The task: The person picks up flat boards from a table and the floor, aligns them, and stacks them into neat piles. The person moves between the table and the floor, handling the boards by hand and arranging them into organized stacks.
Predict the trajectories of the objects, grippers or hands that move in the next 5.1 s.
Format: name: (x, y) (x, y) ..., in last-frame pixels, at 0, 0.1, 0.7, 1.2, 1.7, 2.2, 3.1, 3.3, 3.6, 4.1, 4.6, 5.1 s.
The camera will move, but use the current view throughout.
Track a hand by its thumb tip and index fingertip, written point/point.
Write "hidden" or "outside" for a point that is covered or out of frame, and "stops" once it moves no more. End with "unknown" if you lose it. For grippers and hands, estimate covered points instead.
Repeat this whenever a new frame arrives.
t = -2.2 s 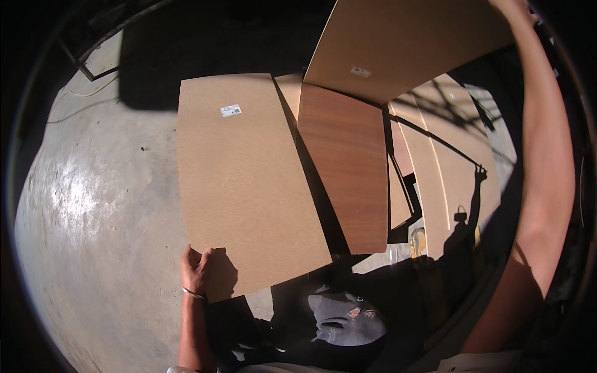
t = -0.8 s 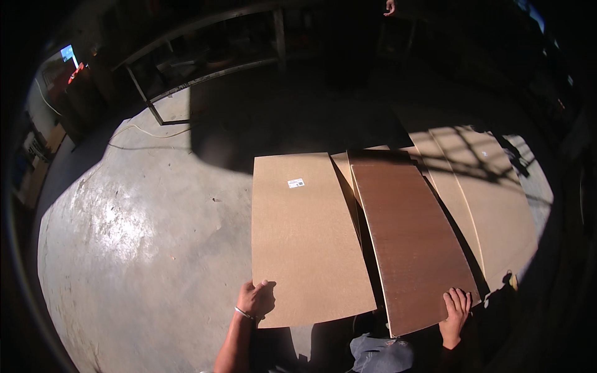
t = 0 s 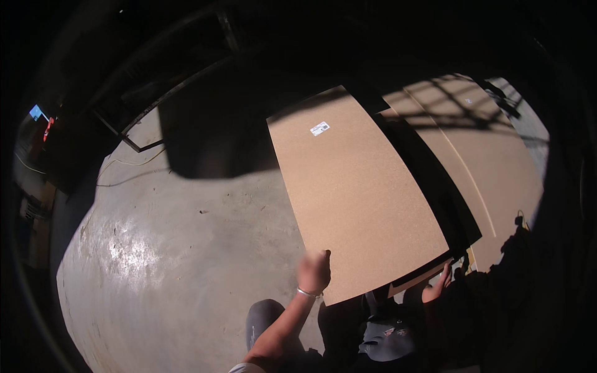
tan board with white label: (353, 191) (370, 201) (367, 199) (372, 200) (373, 205) (369, 200) (368, 193) (361, 202) (359, 204) (358, 208) (354, 214) (340, 227)
board with reddish-brown face and tan back: (424, 205) (428, 217) (424, 207) (422, 190) (416, 184) hidden hidden hidden hidden hidden hidden hidden
left hand: (327, 257)/(321, 259) (345, 259)/(337, 264) (365, 257)/(343, 248) (375, 266)/(356, 266) (325, 205)/(312, 210) (319, 199)/(296, 189) (335, 129)/(336, 129) (323, 136)/(324, 137) (306, 131)/(310, 137) (315, 140)/(314, 146) (313, 143)/(311, 151) (291, 155)/(287, 165)
right hand: (432, 283)/(446, 268) (435, 287)/(447, 276) (446, 254)/(456, 249) (445, 248)/(456, 244) (436, 252)/(446, 252) (421, 258)/(427, 261) (439, 274)/(432, 274) (429, 285)/(418, 291) (428, 284)/(416, 288) (424, 283)/(414, 287) (417, 293)/(404, 294) (414, 296)/(407, 300)

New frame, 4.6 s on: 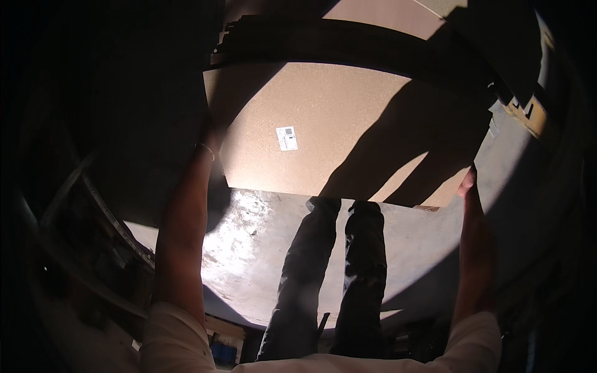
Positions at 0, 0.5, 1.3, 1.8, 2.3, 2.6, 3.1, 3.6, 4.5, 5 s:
tan board with white label: (347, 132) (348, 156) (313, 225) (184, 348) (94, 320) (71, 281) (52, 267) (37, 249) (35, 235) (36, 238)
left hand: (216, 109)/(224, 108) (223, 144)/(232, 145) (176, 234)/(191, 222) (164, 328)/(173, 311) (129, 329)/(127, 312) (110, 312)/(112, 301) (89, 299)/(92, 288) (61, 276)/(67, 270) (77, 276)/(78, 266) (76, 276)/(75, 267)
right hand: (465, 156)/(452, 154) (463, 157)/(457, 153) (512, 178)/(494, 169) unknown

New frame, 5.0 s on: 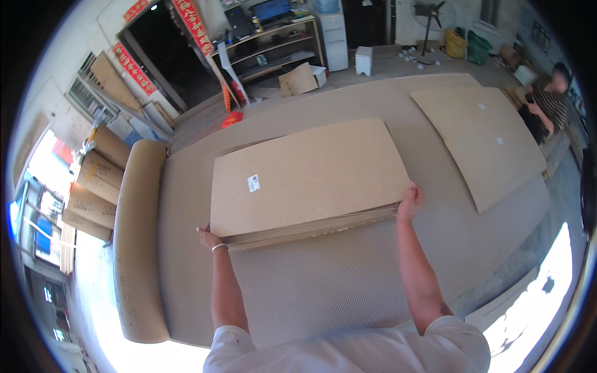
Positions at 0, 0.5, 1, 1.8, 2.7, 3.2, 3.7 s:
tan board with white label: (306, 177) (305, 178) (307, 181) (307, 182) (306, 187) stops
left hand: (198, 227)/(210, 222) (199, 227)/(208, 228) (208, 223)/(215, 224) (212, 239)/(217, 240) (212, 240)/(218, 238) (219, 241)/(221, 242) (223, 241)/(226, 241)
right hand: (412, 186)/(410, 182) (416, 180)/(411, 184) (414, 187)/(411, 186) (419, 203)/(412, 197) (420, 206)/(413, 200) (420, 202)/(414, 196) (420, 199)/(415, 194)

